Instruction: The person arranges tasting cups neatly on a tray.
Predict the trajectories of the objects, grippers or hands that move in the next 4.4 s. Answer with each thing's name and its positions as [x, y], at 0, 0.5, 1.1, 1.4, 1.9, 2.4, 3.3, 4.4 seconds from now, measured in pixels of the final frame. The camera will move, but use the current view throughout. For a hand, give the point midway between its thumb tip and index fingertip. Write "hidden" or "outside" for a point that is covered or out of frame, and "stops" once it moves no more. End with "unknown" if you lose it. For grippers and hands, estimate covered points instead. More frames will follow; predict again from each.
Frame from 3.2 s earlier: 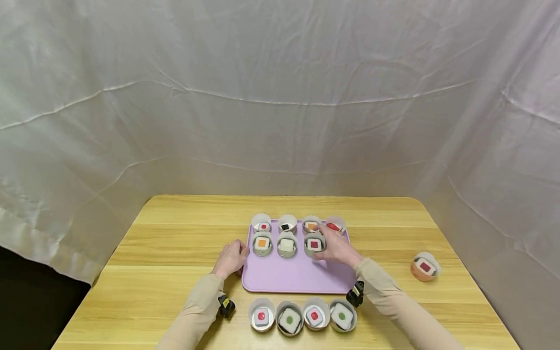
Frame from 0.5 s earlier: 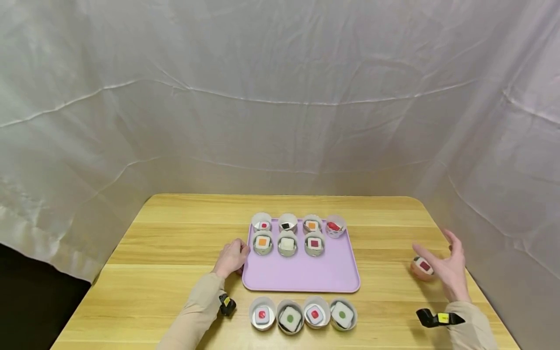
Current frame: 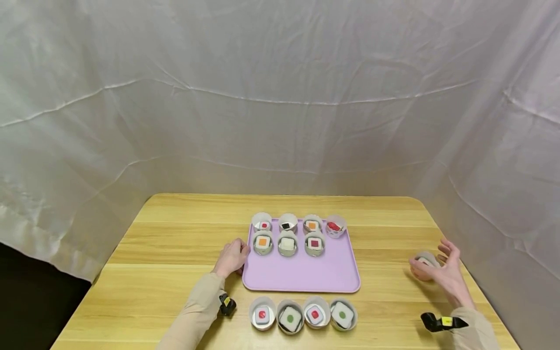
pink tasting cup with dark red square: [425, 265] [425, 265] [426, 265] [426, 265] [426, 265] [426, 264] [425, 259] [405, 245]
right hand: [431, 248] [427, 257] [428, 263] [428, 263] [428, 264] [430, 264] [429, 256] [409, 240]

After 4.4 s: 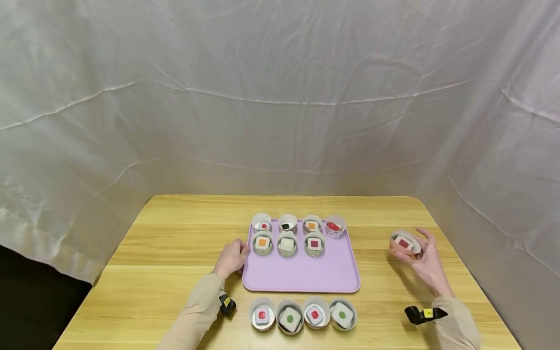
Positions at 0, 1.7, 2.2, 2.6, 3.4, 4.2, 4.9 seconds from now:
pink tasting cup with dark red square: [404, 245] [360, 239] [350, 242] [345, 243] [343, 246] stops
right hand: [408, 240] [361, 234] [351, 236] [346, 237] [342, 242] stops

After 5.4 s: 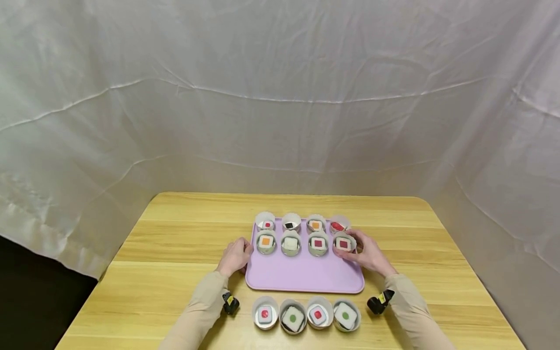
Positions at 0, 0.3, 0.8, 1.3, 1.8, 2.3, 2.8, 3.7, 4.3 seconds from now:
right hand: [344, 244] [344, 244] [344, 245] [359, 238] [358, 250] stops

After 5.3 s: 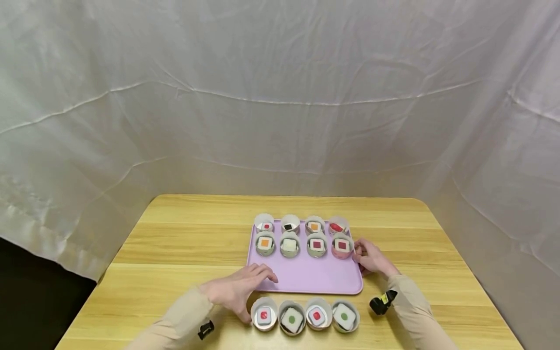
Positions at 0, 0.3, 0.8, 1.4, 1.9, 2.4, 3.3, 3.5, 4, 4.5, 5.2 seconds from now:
white tasting cup with red dot: [264, 314] [264, 314] [264, 314] [265, 313] [265, 313] [265, 312] [261, 286] [262, 280] [262, 270] [262, 265] [261, 265]
left hand: [264, 302] [268, 310] [274, 316] [274, 316] [273, 317] [273, 317] [267, 292] [269, 284] [269, 272] [269, 268] [268, 264]

